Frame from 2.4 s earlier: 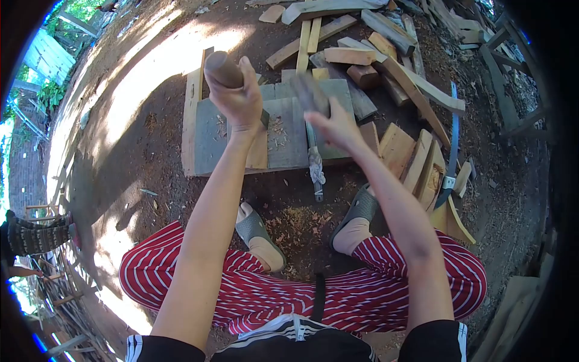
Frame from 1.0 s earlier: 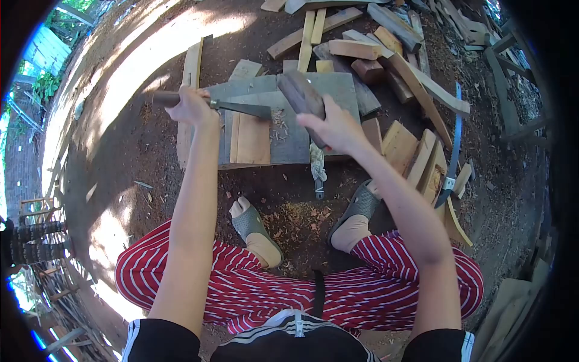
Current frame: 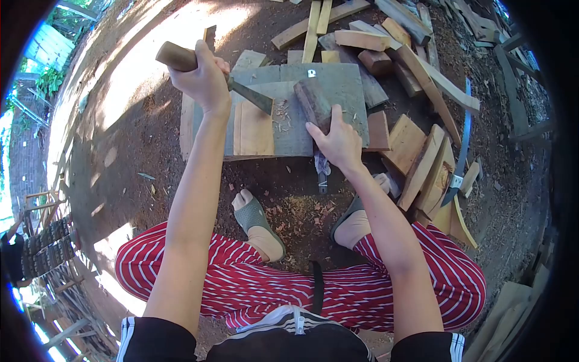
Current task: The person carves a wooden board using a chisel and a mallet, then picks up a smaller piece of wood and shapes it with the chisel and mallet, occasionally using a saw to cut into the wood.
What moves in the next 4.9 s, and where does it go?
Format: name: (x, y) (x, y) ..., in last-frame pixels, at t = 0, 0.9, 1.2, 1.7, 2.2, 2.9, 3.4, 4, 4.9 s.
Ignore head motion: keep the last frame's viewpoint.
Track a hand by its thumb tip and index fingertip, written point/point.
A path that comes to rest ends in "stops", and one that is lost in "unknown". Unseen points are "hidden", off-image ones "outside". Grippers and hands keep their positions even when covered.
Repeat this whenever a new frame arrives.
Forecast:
wooden-handled chisel: (223, 81) (227, 79) (228, 78) (230, 78) (228, 80) (233, 68) (248, 54) (247, 49) (203, 96)
dark wooden block mallet: (316, 107) (316, 107) (317, 107) (317, 106) (317, 106) (324, 62) outside (264, 5) (317, 112)
left hand: (203, 41)/(195, 53) (206, 43)/(197, 53) (208, 42)/(199, 52) (211, 41)/(201, 51) (207, 42)/(198, 53) (244, 37)/(225, 36) (264, 43)/(242, 40) (268, 40)/(244, 32) (171, 85)/(172, 92)
right hand: (310, 126)/(334, 115) (311, 126)/(335, 115) (311, 126)/(335, 115) (311, 126)/(334, 116) (310, 126)/(333, 115) (312, 81)/(330, 71) (173, 31)/outside (277, 57)/(310, 13) (309, 134)/(334, 116)

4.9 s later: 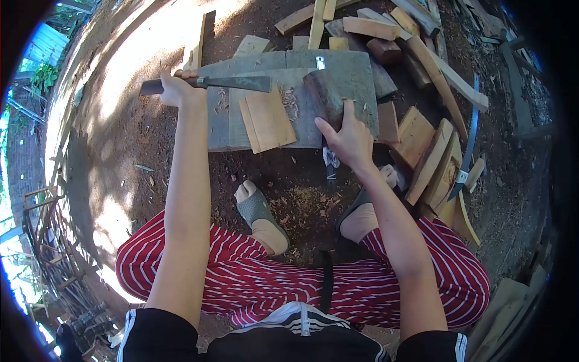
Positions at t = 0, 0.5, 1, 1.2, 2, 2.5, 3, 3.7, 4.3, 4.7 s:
wooden-handled chisel: (204, 83) (275, 120) (228, 93) (195, 57) (231, 64) (235, 68) (238, 69) (247, 58) (253, 63) (224, 82)
dark wooden block mallet: (327, 101) (330, 98) (329, 99) (329, 100) (329, 100) (330, 100) (329, 100) (260, 52) (275, 61) (307, 52)
small light wooden board: (268, 119) (278, 131) (250, 124) stops
left hand: (168, 72)/(170, 80) (276, 146)/(282, 99) (243, 108)/(257, 77) (234, 22)/(215, 23) (227, 12)/(227, 36) (226, 13)/(224, 38) (236, 18)/(236, 44) (269, 47)/(256, 56) (280, 52)/(264, 33) (207, 42)/(213, 60)

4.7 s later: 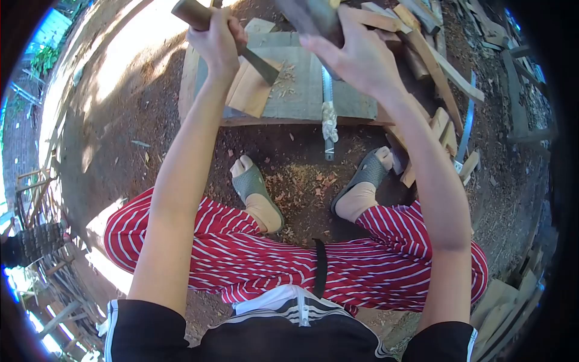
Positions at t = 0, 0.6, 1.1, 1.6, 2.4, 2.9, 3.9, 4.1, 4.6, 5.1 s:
wooden-handled chisel: (235, 45) (219, 41) (235, 44) (238, 44) (243, 48) (245, 46) (244, 38) (245, 37) (255, 55) (263, 70)
dark wooden block mallet: (317, 23) (294, 64) (294, 64) (293, 64) (293, 64) (293, 64) (315, 6) (299, 6) (226, 13) outside
left hand: (224, 9)/(228, 25) outside/(199, 12) outside/(223, 16) outside/(228, 16) (235, 5)/(238, 26) (237, 4)/(240, 25) (259, 22)/(257, 36) (267, 27)/(258, 31) (289, 36)/(264, 32) (274, 38)/(262, 32)
right hand: (306, 39)/(326, 11) (302, 84)/(311, 54) (300, 85)/(311, 55) (299, 85)/(310, 58) (300, 86)/(310, 59) (301, 86)/(311, 58) (298, 18)/outside unknown

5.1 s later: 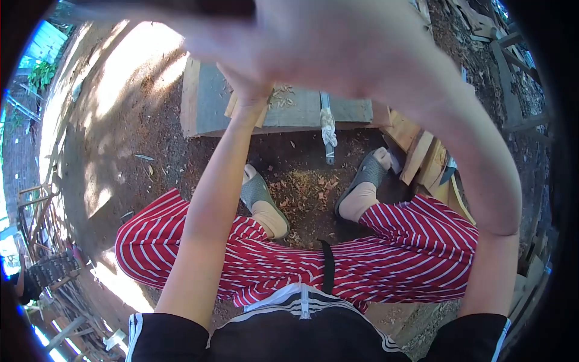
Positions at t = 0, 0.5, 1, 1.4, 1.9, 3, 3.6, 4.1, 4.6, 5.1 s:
wooden-handled chisel: (264, 82) (271, 94) (227, 68) (217, 88) (198, 79) (231, 74) (241, 72) (232, 68) (247, 71) (263, 76)
dark wooden block mallet: (194, 9) (205, 4) (282, 54) (282, 76) (286, 73) (296, 65) (296, 64) (332, 19) (225, 62) (298, 14)
left hand: (273, 52)/(261, 46) (262, 52)/(252, 44) (222, 39)/(220, 51) (188, 66)/(192, 73) (168, 53)/(173, 56) (222, 39)/(218, 52) (241, 41)/(237, 54) (241, 53)/(244, 63) (269, 53)/(254, 52) (295, 70)/(273, 54)
right hand: (278, 66)/(288, 18) (241, 13)/outside (288, 65)/(298, 37) (295, 95)/(302, 70) (293, 91)/(300, 71) (295, 80)/(302, 67) (294, 78)/(301, 65) outside (240, 94)/(254, 42) (257, 67)/(273, 3)

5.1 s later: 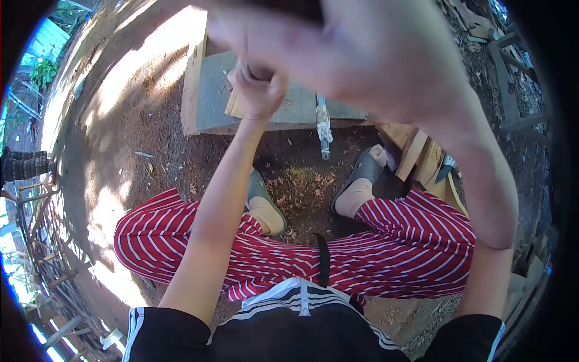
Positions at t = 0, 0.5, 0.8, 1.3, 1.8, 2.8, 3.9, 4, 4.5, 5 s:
wooden-handled chisel: (260, 72) (233, 73) (229, 76) (238, 61) (217, 82) (222, 86) hidden hidden hidden (233, 84)
dark wooden block mallet: (285, 11) (248, 40) (267, 64) (271, 75) (270, 76) (271, 76) (223, 80) (197, 46) (212, 34) (228, 57)
left hand: (290, 66)/(270, 52) (261, 65)/(246, 61) (226, 50)/(224, 62) (227, 17)/(223, 41) (201, 47)/(200, 54) (206, 53)/(207, 63) (231, 65)/(221, 55) (232, 64)/(225, 54) (257, 72)/(243, 75) (261, 69)/(245, 65)
right hand: (249, 56)/(264, 3) (297, 99)/(290, 46) (276, 81)/(288, 55) (283, 93)/(291, 73) (282, 94)/(291, 74) (281, 93)/(290, 72) (252, 110)/(251, 61) (226, 89)/(231, 31) (238, 90)/(258, 24) (251, 100)/(268, 39)

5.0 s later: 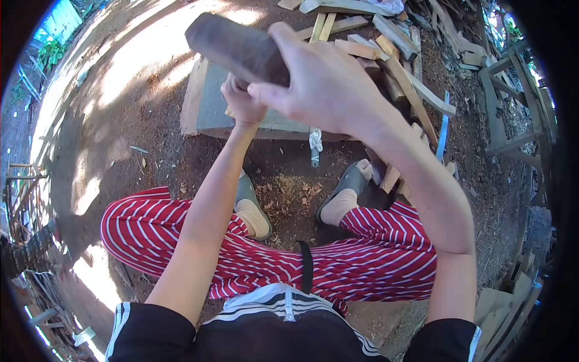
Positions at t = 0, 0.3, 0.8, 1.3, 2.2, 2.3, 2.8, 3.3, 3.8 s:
wooden-handled chisel: (242, 84) (227, 85) (203, 92) (211, 91) (213, 97) (213, 97) (228, 91) stops
dark wooden block mallet: (249, 54) (276, 68) (270, 90) (270, 90) (270, 90) (270, 90) (270, 90) (228, 56) (224, 29)
left hand: (268, 74)/(254, 70) (235, 64)/(232, 74) (182, 66)/(183, 74) (199, 64)/(203, 77) (199, 70)/(202, 82) (199, 70)/(203, 82) (231, 68)/(231, 81) (239, 78)/(224, 78) (245, 95)/(243, 78)
right hand: (263, 91)/(281, 45) (277, 84)/(293, 62) (278, 109)/(289, 87) (279, 108)/(290, 91) (277, 107)/(290, 91) (276, 107)/(290, 91) (278, 108)/(290, 91) (256, 83)/(259, 55) (235, 80)/(243, 16)

